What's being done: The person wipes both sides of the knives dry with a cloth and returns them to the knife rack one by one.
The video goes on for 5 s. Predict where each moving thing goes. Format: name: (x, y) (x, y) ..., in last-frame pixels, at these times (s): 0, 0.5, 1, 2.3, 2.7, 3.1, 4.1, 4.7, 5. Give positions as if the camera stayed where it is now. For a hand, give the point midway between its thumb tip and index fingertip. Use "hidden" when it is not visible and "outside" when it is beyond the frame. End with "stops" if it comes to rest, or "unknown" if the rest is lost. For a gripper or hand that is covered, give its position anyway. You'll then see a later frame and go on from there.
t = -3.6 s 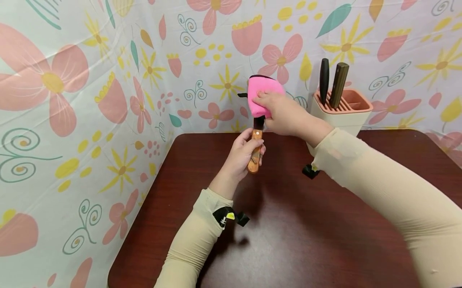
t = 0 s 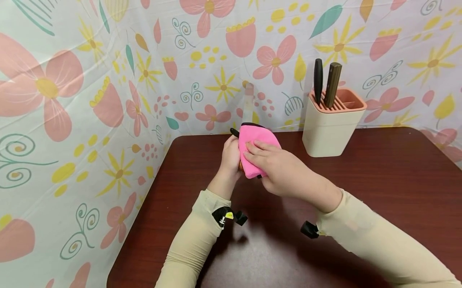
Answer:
pink cloth with black trim: (257, 150) (257, 158) (258, 160) (254, 125) (255, 132) (255, 141) (257, 166) (275, 164) (283, 160)
right hand: (262, 162) (261, 170) (268, 171) (261, 132) (258, 143) (259, 153) (263, 179) (288, 166) (297, 161)

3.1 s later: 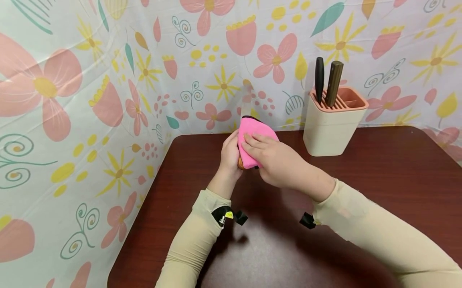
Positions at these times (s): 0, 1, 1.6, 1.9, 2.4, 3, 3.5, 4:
pink cloth with black trim: (256, 141) (257, 166) (275, 163) (284, 160) (289, 159) (291, 157) (294, 135) (283, 89)
right hand: (259, 153) (263, 179) (288, 166) (298, 161) (304, 158) (306, 156) (308, 135) (294, 89)

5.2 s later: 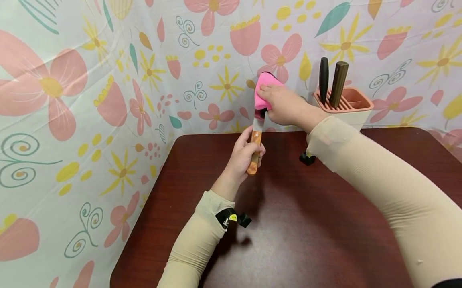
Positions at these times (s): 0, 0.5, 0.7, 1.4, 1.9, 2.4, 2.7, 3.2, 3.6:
pink cloth with black trim: (266, 90) (264, 98) (264, 101) (262, 109) (261, 116) (260, 121) (261, 123) (266, 129) hidden
right hand: (272, 100) (269, 108) (268, 112) (266, 121) (266, 127) (267, 132) (270, 133) (279, 130) unknown

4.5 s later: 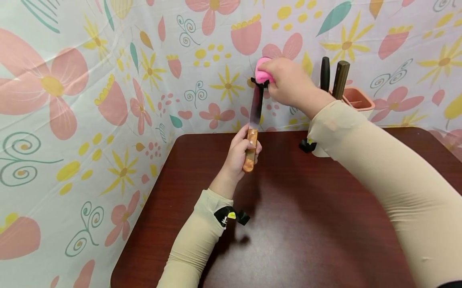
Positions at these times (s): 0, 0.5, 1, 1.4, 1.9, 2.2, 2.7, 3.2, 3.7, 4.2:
pink cloth with black trim: (263, 72) (262, 85) (266, 86) (267, 90) (267, 95) (266, 98) (264, 106) (263, 112) (264, 116) (262, 119)
right hand: (280, 80) (268, 93) (272, 93) (273, 98) (271, 105) (270, 109) (267, 119) (267, 124) (269, 129) (268, 130)

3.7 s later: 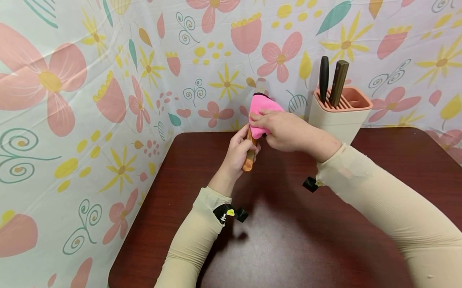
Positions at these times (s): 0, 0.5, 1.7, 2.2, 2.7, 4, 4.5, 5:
knife with light wooden handle: (253, 126) (252, 127) (249, 124) stops
pink cloth with black trim: (263, 114) (261, 118) (256, 128) (258, 132) (260, 142) (257, 168) (260, 175) (279, 160)
left hand: (264, 133) (262, 132) (254, 122) (255, 123) (255, 124) (249, 126) stops
right hand: (268, 127) (268, 129) (261, 137) (263, 142) (263, 154) (260, 181) (267, 185) (289, 163)

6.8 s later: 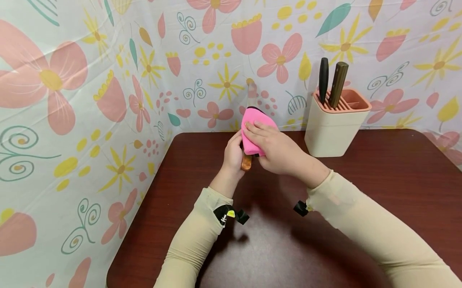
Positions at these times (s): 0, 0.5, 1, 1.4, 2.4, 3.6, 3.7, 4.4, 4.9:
pink cloth with black trim: (256, 130) (258, 137) (256, 145) (256, 151) (255, 166) (338, 166) (348, 165) (386, 178) (387, 183)
left hand: (255, 127) (254, 128) (252, 129) (252, 128) (248, 128) (253, 130) (254, 130) (259, 139) (261, 137)
right hand: (260, 141) (259, 148) (258, 156) (258, 163) (258, 178) (351, 173) (361, 172) (384, 188) (376, 190)

